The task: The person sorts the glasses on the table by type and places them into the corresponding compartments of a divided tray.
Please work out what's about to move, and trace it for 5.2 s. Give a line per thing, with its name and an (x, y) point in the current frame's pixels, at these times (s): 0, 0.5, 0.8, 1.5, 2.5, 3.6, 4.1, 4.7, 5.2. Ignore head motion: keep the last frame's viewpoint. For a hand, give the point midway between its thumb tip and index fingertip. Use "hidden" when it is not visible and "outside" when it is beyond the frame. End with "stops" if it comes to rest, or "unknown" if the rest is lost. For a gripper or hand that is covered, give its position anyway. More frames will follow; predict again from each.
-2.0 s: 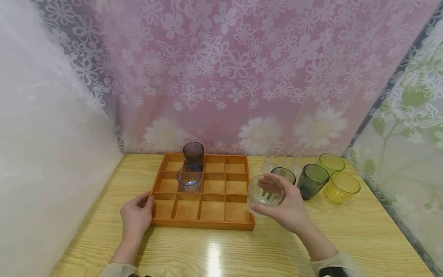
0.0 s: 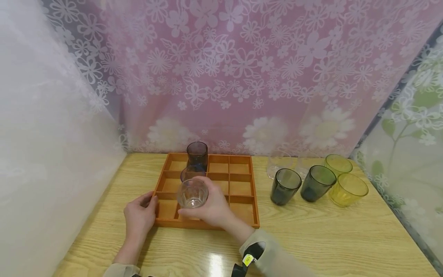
right hand: (191, 194) (186, 198) (186, 201) (191, 201) (224, 200) (285, 176) (293, 178) (290, 180) (284, 182)

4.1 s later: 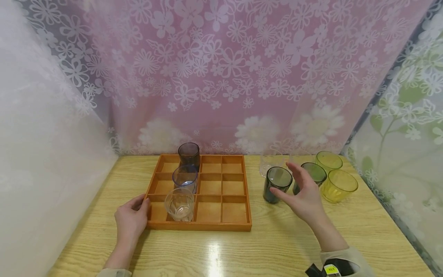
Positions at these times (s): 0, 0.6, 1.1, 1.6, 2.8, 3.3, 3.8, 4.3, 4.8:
dark smoky glass: (277, 184) (277, 184) (277, 184) (275, 183) (245, 160) (235, 154) (221, 151) (212, 154) (212, 158)
right hand: (283, 176) (282, 179) (276, 180) (273, 179) (243, 157) (234, 149) (220, 146) (212, 150) (214, 155)

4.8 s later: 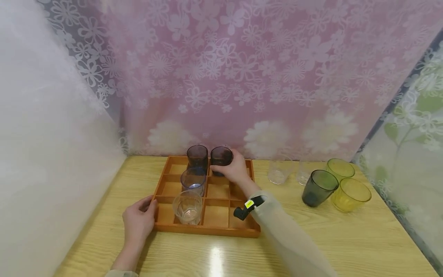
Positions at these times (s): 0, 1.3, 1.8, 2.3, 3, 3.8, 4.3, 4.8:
right hand: (223, 158) (236, 158) (253, 163) (264, 168) (289, 178) (325, 185) (335, 187) (335, 185)

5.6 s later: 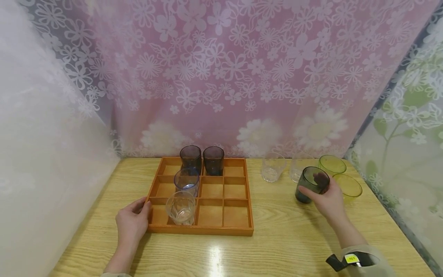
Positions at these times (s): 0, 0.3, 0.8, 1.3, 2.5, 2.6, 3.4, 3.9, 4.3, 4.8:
dark smoky glass: (312, 185) (312, 184) (310, 183) (300, 178) (258, 161) (255, 160) (238, 155) (236, 159) stops
right hand: (312, 179) (311, 179) (308, 180) (298, 173) (258, 157) (255, 156) (238, 151) (236, 157) stops

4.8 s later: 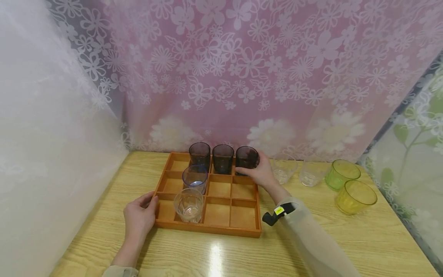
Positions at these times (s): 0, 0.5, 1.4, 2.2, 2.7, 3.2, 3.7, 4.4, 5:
yellow glass: (355, 197) (355, 197) (355, 197) (355, 197) (355, 197) (355, 197) (356, 198) (350, 196) (333, 193)
right hand: (246, 159) (260, 161) (291, 180) (335, 181) (367, 182) (369, 190) (359, 191) (355, 189) (333, 189)

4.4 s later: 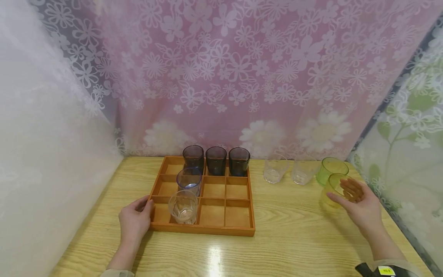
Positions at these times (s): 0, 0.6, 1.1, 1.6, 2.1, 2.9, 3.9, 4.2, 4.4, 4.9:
yellow glass: (338, 192) (321, 189) (302, 185) (282, 183) (261, 182) (235, 181) (216, 180) (215, 182) stops
right hand: (343, 184) (322, 185) (302, 182) (283, 181) (262, 180) (234, 179) (216, 176) (216, 180) stops

